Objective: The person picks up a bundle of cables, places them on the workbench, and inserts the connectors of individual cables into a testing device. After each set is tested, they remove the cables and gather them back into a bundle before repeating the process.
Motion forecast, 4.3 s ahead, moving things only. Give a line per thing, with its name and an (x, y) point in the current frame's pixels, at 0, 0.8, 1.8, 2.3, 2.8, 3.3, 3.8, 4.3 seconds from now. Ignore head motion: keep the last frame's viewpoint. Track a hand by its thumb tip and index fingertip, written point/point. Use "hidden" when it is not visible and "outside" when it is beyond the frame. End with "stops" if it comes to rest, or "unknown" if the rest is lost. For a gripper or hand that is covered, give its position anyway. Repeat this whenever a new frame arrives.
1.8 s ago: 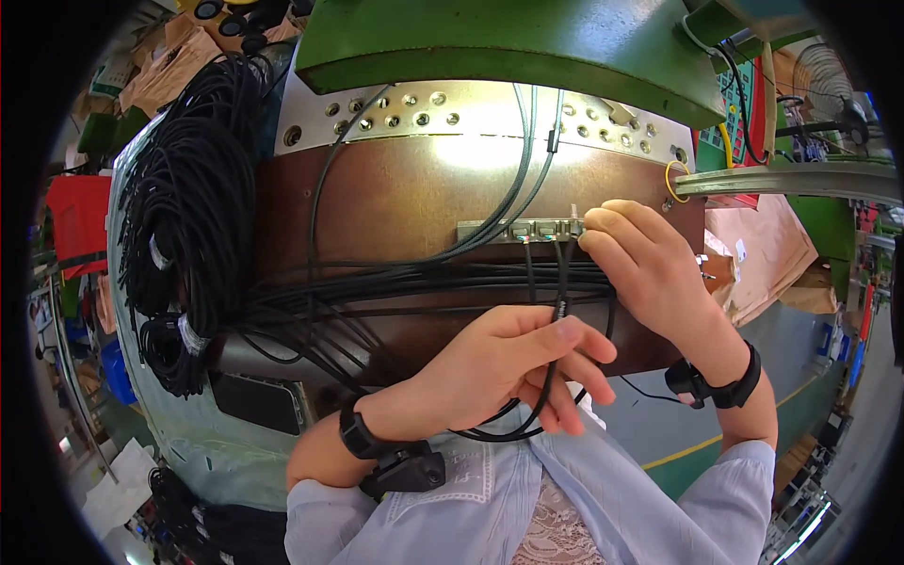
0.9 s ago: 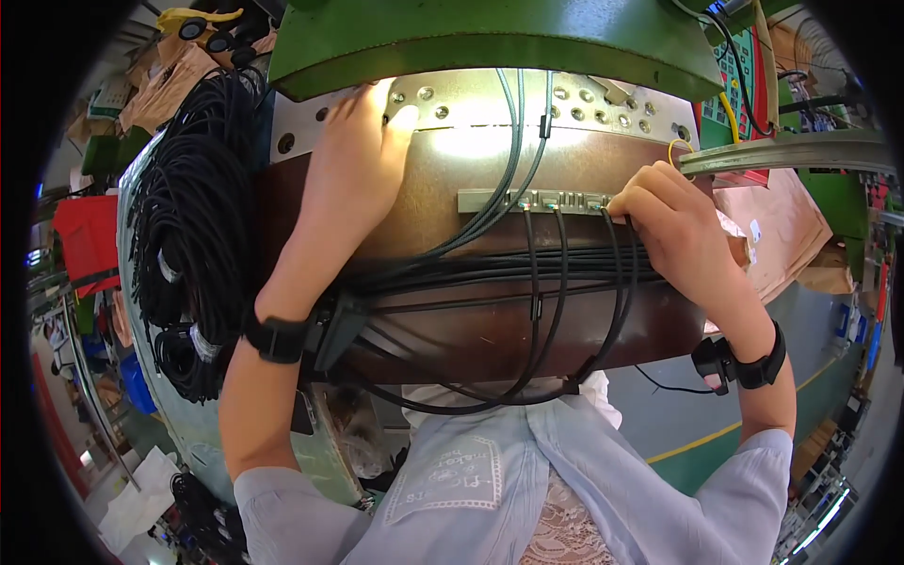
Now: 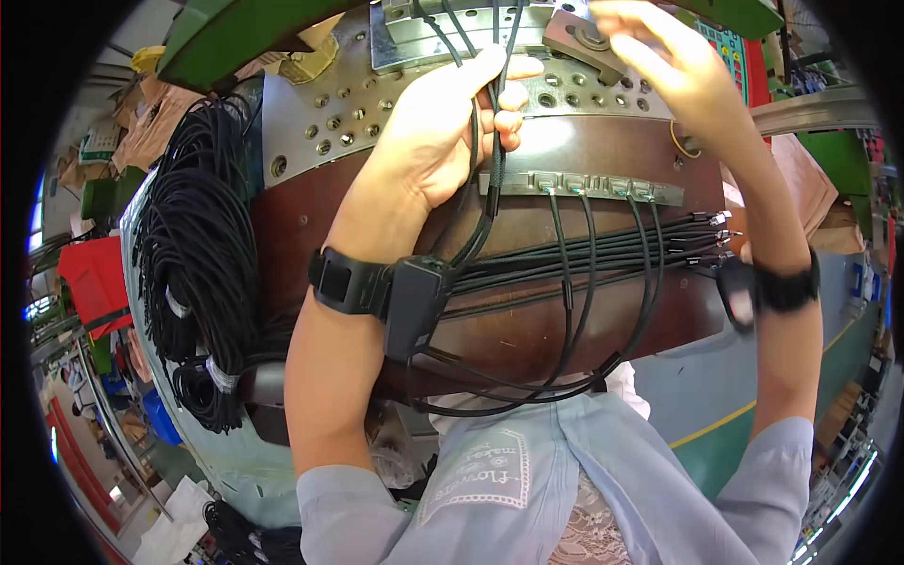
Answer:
slotted metal fixture bar: (473, 6) (476, 53) (525, 135) stops
set of four black cables: (600, 318) (600, 318) (444, 112) (502, 118) (512, 184) stops
left hand: (494, 54)/(533, 84) (115, 403)/(143, 424) (428, 31)/(435, 46) (440, 30)/(441, 20) (434, 26)/(434, 16) (399, 355)/(406, 288) (392, 394)/(389, 382) (413, 401)/(411, 383)
right hand: (613, 57)/(615, 64) (533, 85)/(528, 73) (574, 20)/(575, 18) (534, 31)/(527, 11) (510, 38)/(522, 7) (738, 205)/(741, 164) (657, 335)/(662, 316) (667, 334)/(671, 316)

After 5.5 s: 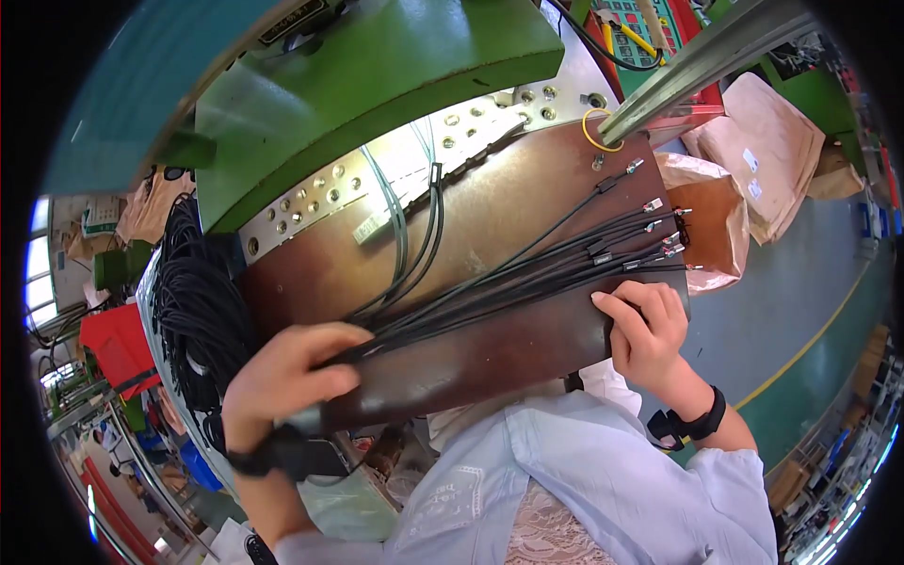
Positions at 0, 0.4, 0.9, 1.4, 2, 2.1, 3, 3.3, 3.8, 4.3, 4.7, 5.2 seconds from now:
slotted metal fixture bar: (438, 177) (438, 177) (427, 180) (479, 257) (486, 256) (485, 256) (484, 256) (498, 258) (497, 256) (496, 259) (488, 259) (470, 267)
set of four black cables: (417, 240) (417, 240) (417, 240) (417, 240) (417, 240) (417, 240) (417, 240) (417, 240) (417, 240) (417, 240) (417, 240) (373, 233)
set of four black cables: (494, 282) (604, 283) (461, 345) (476, 364) (459, 358) (458, 355) (478, 364) (497, 366) (507, 365) (524, 358) stops
left hand: (364, 361)/(368, 364) (621, 289)/(623, 306) (450, 326)/(493, 330) (453, 339)/(494, 338) (441, 344)/(495, 368) (442, 340)/(499, 365) (461, 344)/(528, 375) (492, 341)/(555, 381) (493, 351)/(550, 401) (546, 370)/(579, 425) (335, 227)/(366, 215) (350, 178)/(393, 201)
right hand: (620, 321)/(605, 299) (643, 263)/(619, 248) (471, 172)/(459, 149) (503, 252)/(483, 250) (488, 263)/(474, 259) (487, 264)/(470, 261) (510, 258)/(494, 251) (513, 254)/(494, 248) (544, 252)/(540, 246) (554, 226)/(545, 220) (569, 247)/(563, 238) (575, 173)/(554, 158)

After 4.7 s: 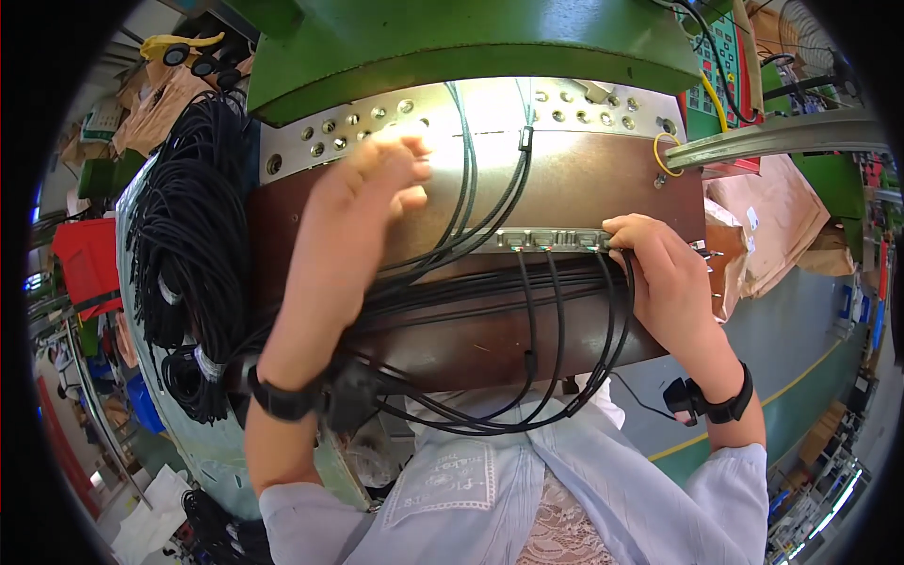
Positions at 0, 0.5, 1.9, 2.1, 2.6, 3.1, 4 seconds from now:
slotted metal fixture bar: (558, 240) (560, 240) (550, 267) (457, 156) hidden hidden hidden
set of four black cables: (489, 191) (453, 176) hidden hidden hidden hidden hidden
set of four black cables: (572, 346) (572, 346) (564, 367) (542, 324) (448, 120) (489, 190) (489, 190)
left hand: (419, 155)/(449, 156) (452, 110)/(500, 149) (309, 301)/(367, 314) (525, 293)/(553, 301) (456, 40)/(468, 55) (437, 49)/(431, 23) (346, 382)/(346, 375)
right hand: (624, 251)/(626, 241) (652, 186)/(637, 167) (584, 267)/(566, 232) (551, 171)/(522, 127) (555, 24)/(557, 31) (521, 44)/(515, 16) (628, 334)/(637, 316)

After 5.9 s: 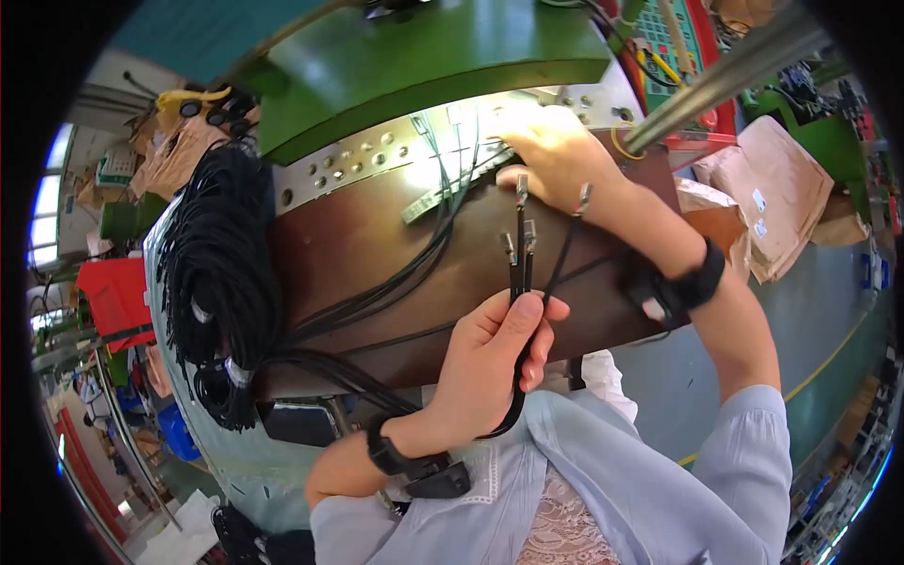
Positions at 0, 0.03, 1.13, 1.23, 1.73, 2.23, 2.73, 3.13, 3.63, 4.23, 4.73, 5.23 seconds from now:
slotted metal fixture bar: (480, 171) (476, 169) (511, 219) (502, 222) (512, 220) (508, 221) (509, 220) (508, 225) (510, 219) (502, 237) stops
set of four black cables: (452, 205) (452, 205) (452, 205) (452, 205) (452, 205) (452, 205) (452, 205) (452, 205) (452, 205) (361, 263) (434, 166) (436, 158)
set of four black cables: (525, 311) (518, 311) (496, 315) (498, 316) (509, 321) (520, 329) (536, 324) (548, 327) (555, 326) (555, 328) stops
left hand: (543, 298)/(571, 314) (528, 298)/(558, 310) (457, 279)/(514, 304) (463, 279)/(521, 305) (468, 281)/(536, 305) (472, 269)/(535, 275) (520, 278)/(576, 295) (537, 267)/(593, 298) (358, 147)/(381, 136) (369, 231)/(403, 264) (432, 115)/(455, 138) (435, 110)/(464, 131)
right hand: (529, 189)/(522, 156) (524, 189)/(516, 158) (499, 230)/(491, 223) (506, 230)/(498, 224) (523, 229)/(511, 218) (566, 221)/(559, 208) (565, 232)/(553, 214) (573, 228)/(560, 210) (582, 219)/(576, 211) (565, 227)/(540, 211) (494, 118)/(479, 119) (526, 33)/(533, 49)

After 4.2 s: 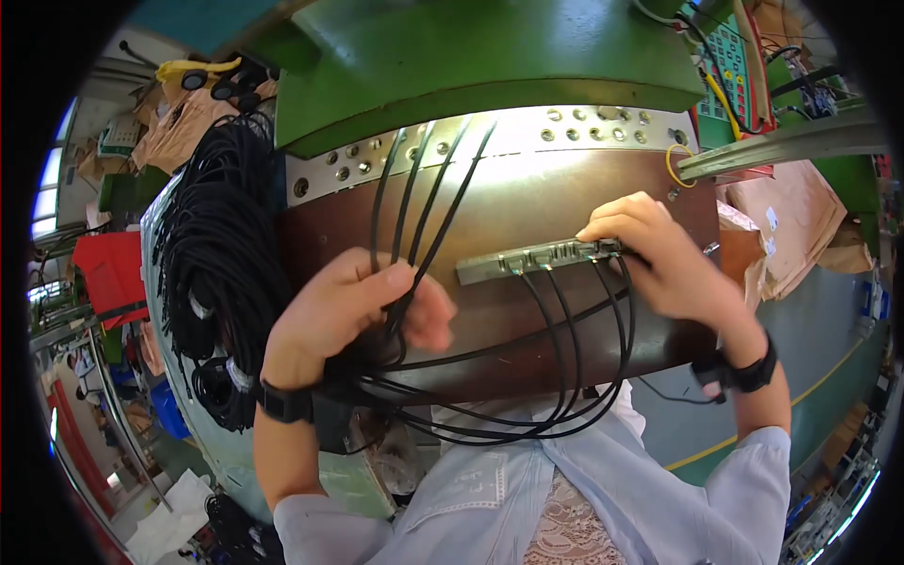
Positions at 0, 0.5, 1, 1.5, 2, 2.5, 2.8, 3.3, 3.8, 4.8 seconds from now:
slotted metal fixture bar: (554, 256) (562, 261) (562, 261) (562, 261) (562, 261) (459, 119) hidden hidden hidden hidden
slotted metal fixture bar: hidden hidden hidden (485, 52) (484, 169) (501, 170) stops
set of four black cables: (400, 275) (484, 165) (488, 156) (474, 198) hidden hidden hidden hidden hidden hidden
set of four black cables: (593, 353) (594, 358) (594, 358) (594, 358) (594, 358) (541, 268) (465, 143) (508, 149) (499, 150) (499, 150)
left hand: (415, 242)/(450, 281) (491, 108)/(515, 138) (496, 103)/(526, 132) (475, 154)/(523, 196) (119, 286)/(140, 271) (535, 249)/(564, 277) (453, 28)/(470, 57) (444, 51)/(447, 49) (459, 66)/(445, 53) (404, 396)/(397, 386)
right hand: (617, 251)/(595, 231) (554, 120)/(536, 117) (605, 34)/(607, 51) (540, 46)/(536, 50) (531, 179)/(522, 150) (518, 137)/(490, 109) (575, 57)/(596, 76) (534, 62)/(520, 34) (537, 59)/(551, 38) (670, 352)/(679, 332)

